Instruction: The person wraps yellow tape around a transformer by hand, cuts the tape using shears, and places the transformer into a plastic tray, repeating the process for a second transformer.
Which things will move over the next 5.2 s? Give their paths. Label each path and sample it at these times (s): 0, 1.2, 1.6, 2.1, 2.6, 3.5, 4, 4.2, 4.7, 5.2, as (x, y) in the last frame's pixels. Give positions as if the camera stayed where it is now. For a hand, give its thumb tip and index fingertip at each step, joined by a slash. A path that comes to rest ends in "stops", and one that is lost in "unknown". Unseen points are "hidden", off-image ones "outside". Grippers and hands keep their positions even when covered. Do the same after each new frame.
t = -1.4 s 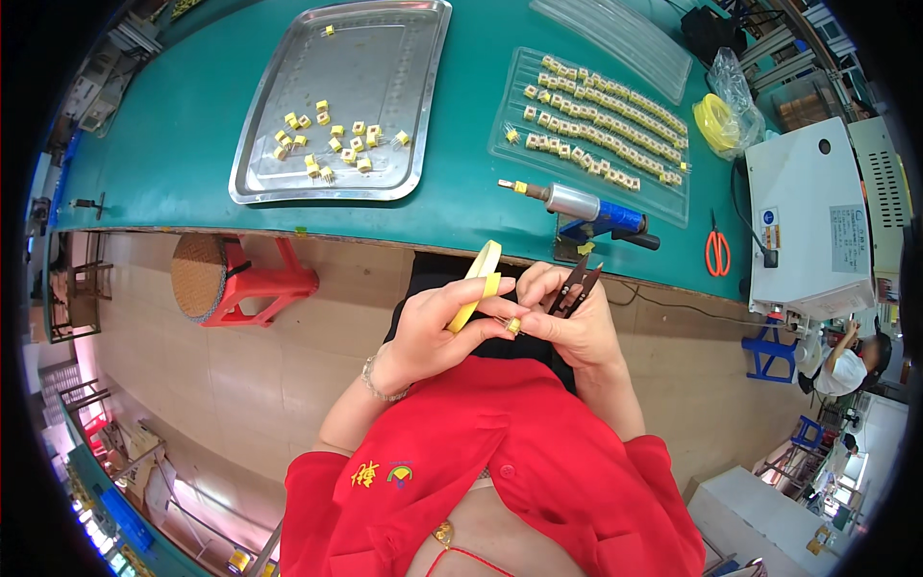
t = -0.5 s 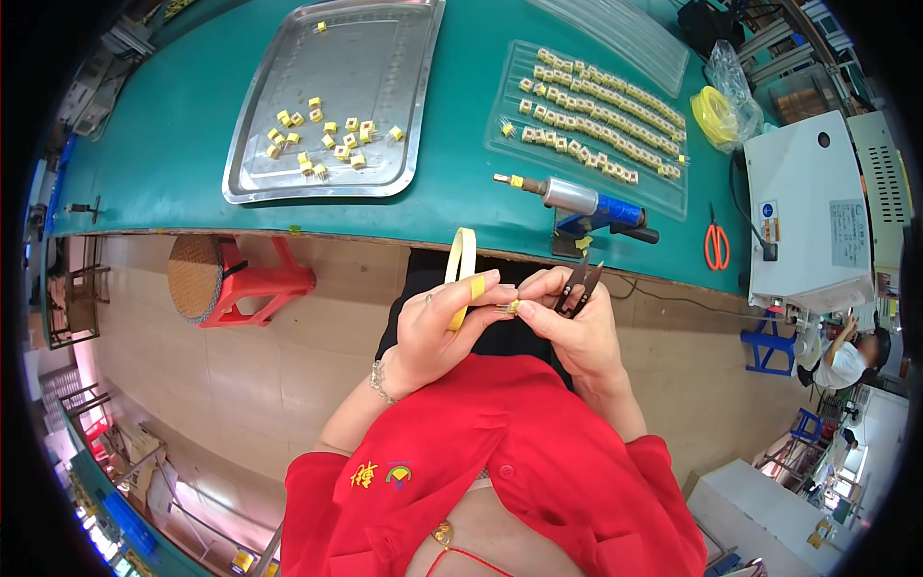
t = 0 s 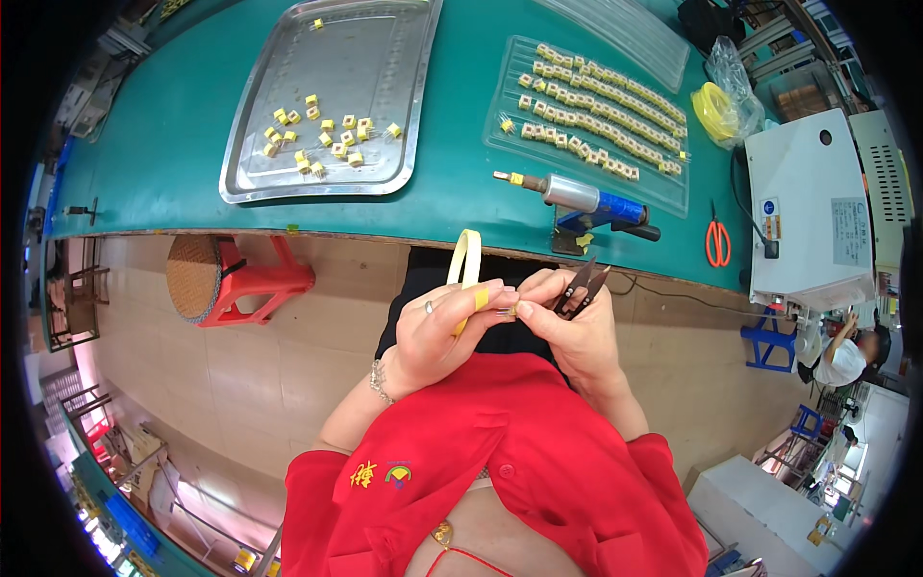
yellow tape roll: (464, 277) (464, 274) (462, 270) (466, 274) (466, 277) (458, 269) (400, 208) (424, 167) (432, 163) (451, 165)
small yellow transformer: (513, 309) (513, 304) (513, 298) (514, 301) (513, 304) (501, 291) (449, 203) (473, 175) (483, 176) (500, 179)
left hand: (501, 311)/(497, 285) (502, 310)/(490, 248) (500, 302)/(499, 259) (506, 306)/(496, 262) (504, 313)/(493, 269) (493, 300)/(474, 242) (452, 220)/(416, 171) (464, 190)/(438, 136) (470, 190)/(455, 140) (479, 196)/(468, 145)
right hand: (521, 311)/(527, 302) (525, 317)/(526, 298) (521, 310)/(525, 293) (528, 310)/(527, 290) (526, 312)/(525, 295) (524, 303)/(523, 281) (545, 291)/(543, 282) (547, 287)/(544, 276) (544, 281)/(541, 272) (542, 277)/(538, 268)

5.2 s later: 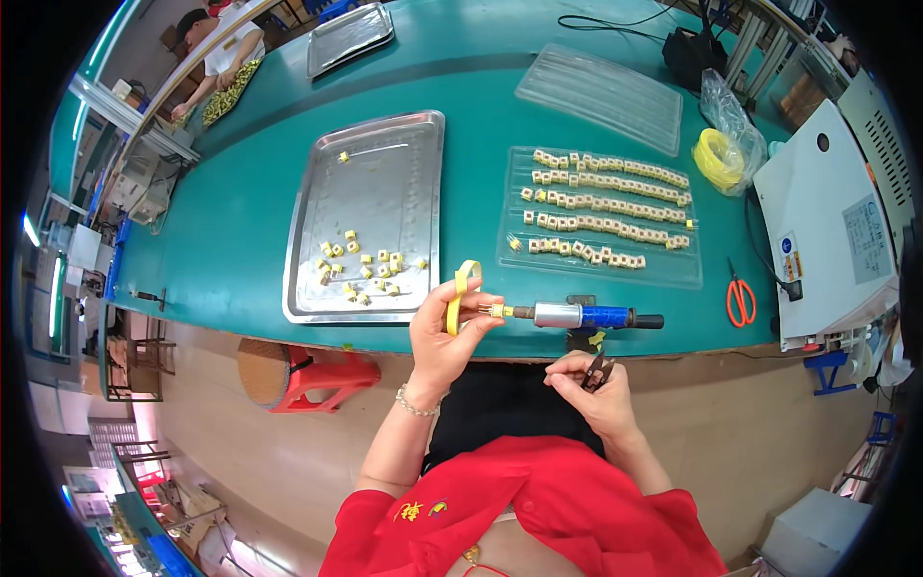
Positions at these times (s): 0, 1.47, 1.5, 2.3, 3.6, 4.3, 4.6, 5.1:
yellow tape roll: (463, 296) (514, 365) (513, 364) (513, 357) (506, 337) (515, 333) (512, 334) (501, 328)
dark thread shears: (596, 372) (561, 292) (561, 287) (543, 264) (694, 366) (688, 361) (681, 344) (550, 324)
black crank handle of winder: (648, 322) hidden hidden hidden (650, 360) (645, 356) (638, 334) hidden
left hand: (491, 317)/(474, 277) (514, 395)/(524, 349) (513, 393)/(525, 349) (512, 382)/(524, 343) (499, 360)/(498, 320) (503, 345)/(500, 313) (503, 344)/(496, 309) (509, 317)/(484, 264)
right hand: (555, 379)/(551, 371) (524, 303)/(528, 305) (523, 293)/(528, 294) (516, 286)/(524, 285) (668, 352)/(661, 344) (663, 342)/(658, 343) (658, 330)/(661, 320) (545, 318)/(531, 304)

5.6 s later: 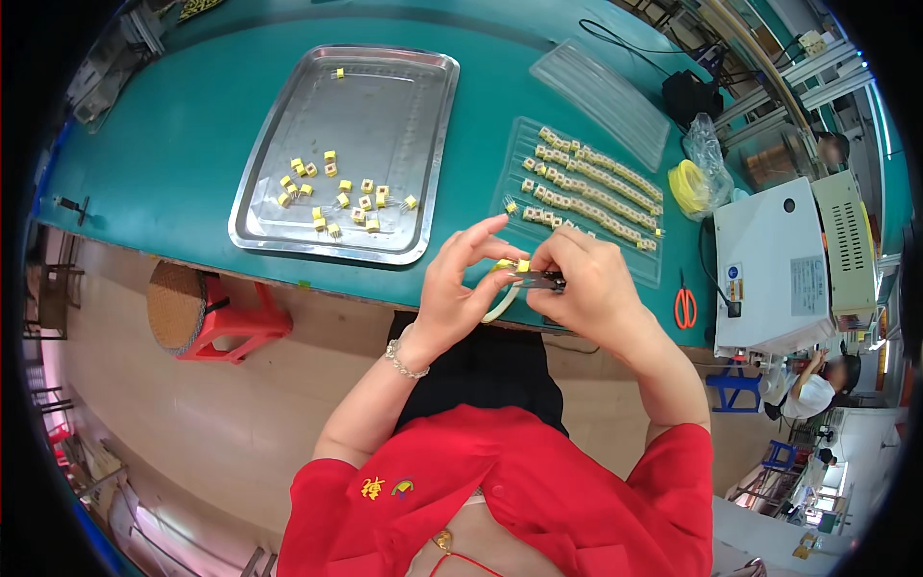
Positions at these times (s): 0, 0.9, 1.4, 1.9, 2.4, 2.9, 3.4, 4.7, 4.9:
yellow tape roll: (492, 291) (498, 286) (500, 285) (498, 285) (500, 285) (505, 298) (493, 303) (504, 303) (508, 305)
dark thread shears: (541, 281) (563, 252) (567, 249) (564, 249) (559, 234) (638, 320) (673, 359) (636, 344) (635, 346)
black crank handle of winder: hidden hidden hidden hidden hidden (610, 309) (646, 337) (617, 331) (618, 331)
left hand: (511, 272)/(503, 220) (512, 277)/(501, 226) (512, 281)/(497, 225) (509, 283)/(497, 226) (514, 281)/(500, 227) (483, 302)/(492, 270) (490, 327)/(484, 284) (489, 305)/(484, 269) (492, 287)/(498, 269)
right hand: (545, 284)/(551, 268) (535, 276)/(539, 258) (537, 277)/(535, 266) (536, 276)/(540, 270) (535, 272)/(540, 266) (624, 305)/(616, 303) (638, 341)/(648, 325) (612, 328)/(610, 321) (615, 333)/(614, 325)

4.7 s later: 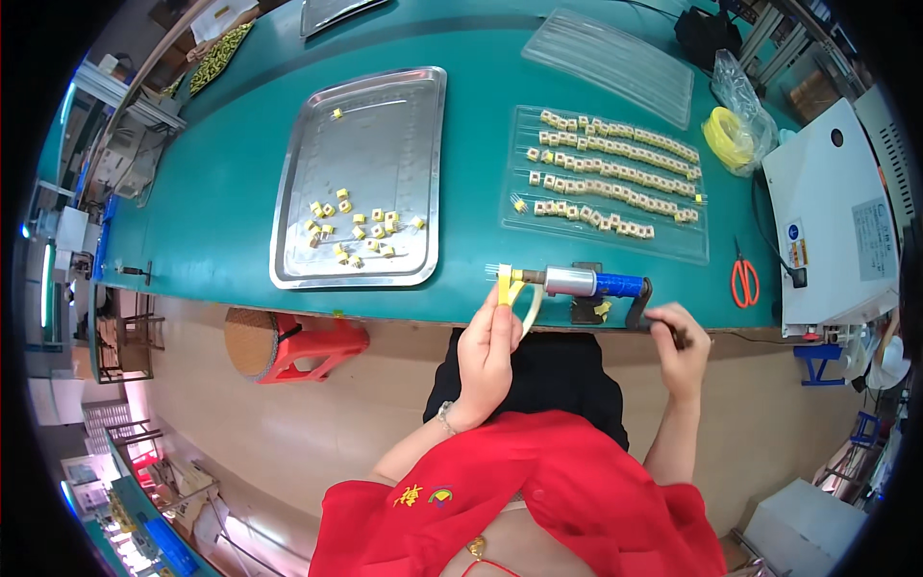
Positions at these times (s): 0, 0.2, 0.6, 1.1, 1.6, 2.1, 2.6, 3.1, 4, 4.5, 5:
yellow tape roll: (521, 309) (526, 309) (509, 306) (502, 331) (503, 330) (469, 256) (476, 249) (319, 218) (342, 287) (459, 350) (476, 348)
dark thread shears: (679, 338) (678, 340) (696, 323) (548, 284) (543, 278) (622, 324) (677, 334) (682, 328) (682, 270) (677, 243) (642, 340)
small yellow transformer: (503, 271) (503, 271) (503, 271) (503, 271) (503, 271) (503, 271) (505, 274) (321, 233) hidden hidden hidden
small yellow transformer: (648, 231) (648, 231) (648, 231) (648, 231) (648, 231) (648, 231) (648, 231) (648, 231) (648, 231) (661, 234) (576, 367)
black crank handle of winder: (649, 326) (649, 325) (655, 293) stops
left hand: (502, 313)/(497, 276) (504, 294)/(514, 273) (503, 299)/(520, 284) (505, 303)/(529, 301) (505, 306)/(530, 305) (517, 279)/(475, 217) (510, 278)/(490, 225) (339, 221)/(318, 199) (334, 277)/(327, 249) (459, 348)/(459, 322) (501, 388)/(485, 329)
right hand: (650, 321)/(649, 313) (653, 326)/(653, 317) (680, 311)/(685, 291) (573, 293)/(561, 253) (564, 289)/(556, 248) (618, 324)/(623, 291) (670, 334)/(683, 306) (672, 326)/(684, 299) (663, 260)/(668, 247) (659, 240)/(661, 223) (593, 363)/(574, 305)

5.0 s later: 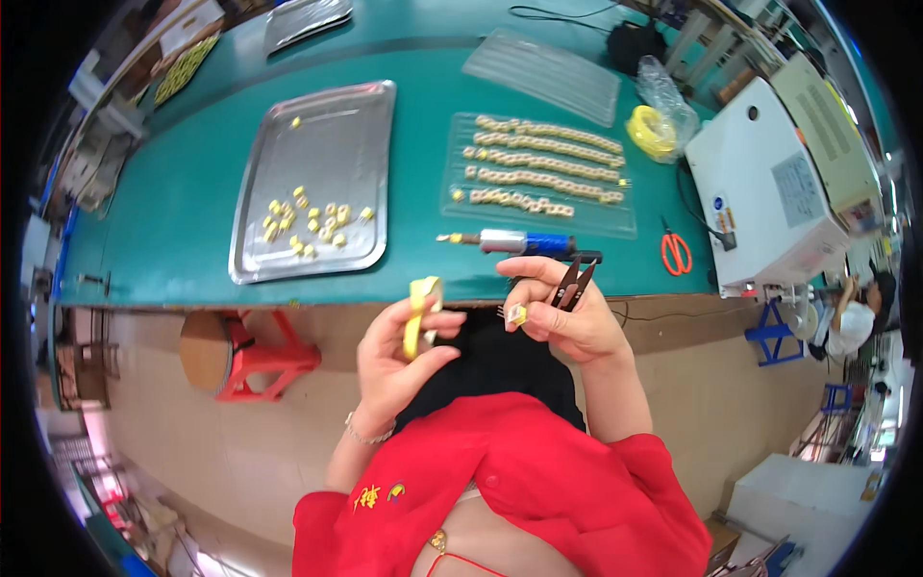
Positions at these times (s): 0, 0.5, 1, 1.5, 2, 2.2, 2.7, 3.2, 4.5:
yellow tape roll: (423, 314) (422, 317) (423, 286) (437, 303) stops
dark thread shears: (573, 286) (532, 308) (549, 298) (533, 300) (535, 306) (535, 303) (535, 308) (541, 305) (534, 307)
small yellow transformer: (515, 313) (456, 335) (454, 300) (468, 325) stops
left hand: (449, 352)/(429, 296) (453, 344)/(432, 297) (448, 308)/(426, 265) (460, 330)/(448, 291) (463, 331)/(450, 303) (467, 331)/(459, 309) (471, 336)/(464, 319) (465, 335)/(449, 295) (469, 333)/(459, 311)
right hand: (530, 309)/(507, 265) (489, 331)/(474, 306) (497, 316)/(492, 304) (483, 331)/(487, 319) (488, 328)/(488, 319) (489, 326)/(489, 318) (490, 334)/(490, 330) (495, 331)/(495, 322) (487, 336)/(487, 329)

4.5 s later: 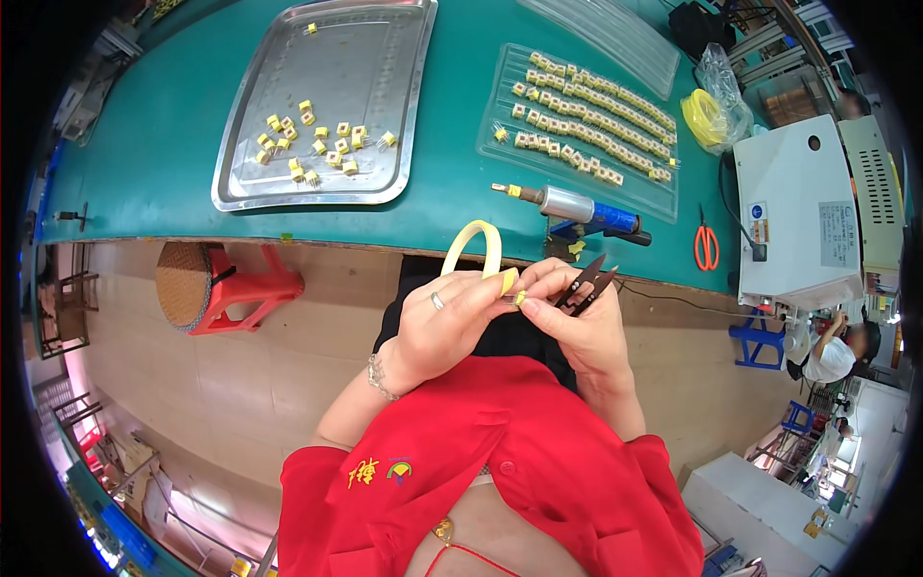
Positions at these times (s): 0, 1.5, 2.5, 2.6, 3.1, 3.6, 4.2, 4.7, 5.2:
left hand: (506, 301)/(505, 277) (502, 309)/(481, 240) (500, 309)/(506, 264) (506, 310)/(509, 268) (507, 303)/(500, 256) (511, 305)/(502, 259) (503, 301)/(485, 249) (500, 301)/(490, 236) (508, 300)/(496, 252)
right hand: (527, 308)/(529, 300) (521, 306)/(519, 286) (526, 305)/(524, 299) (525, 301)/(524, 296) (535, 293)/(524, 287) (531, 295)/(522, 285) (536, 298)/(524, 282) (530, 306)/(532, 284) (526, 304)/(532, 274)

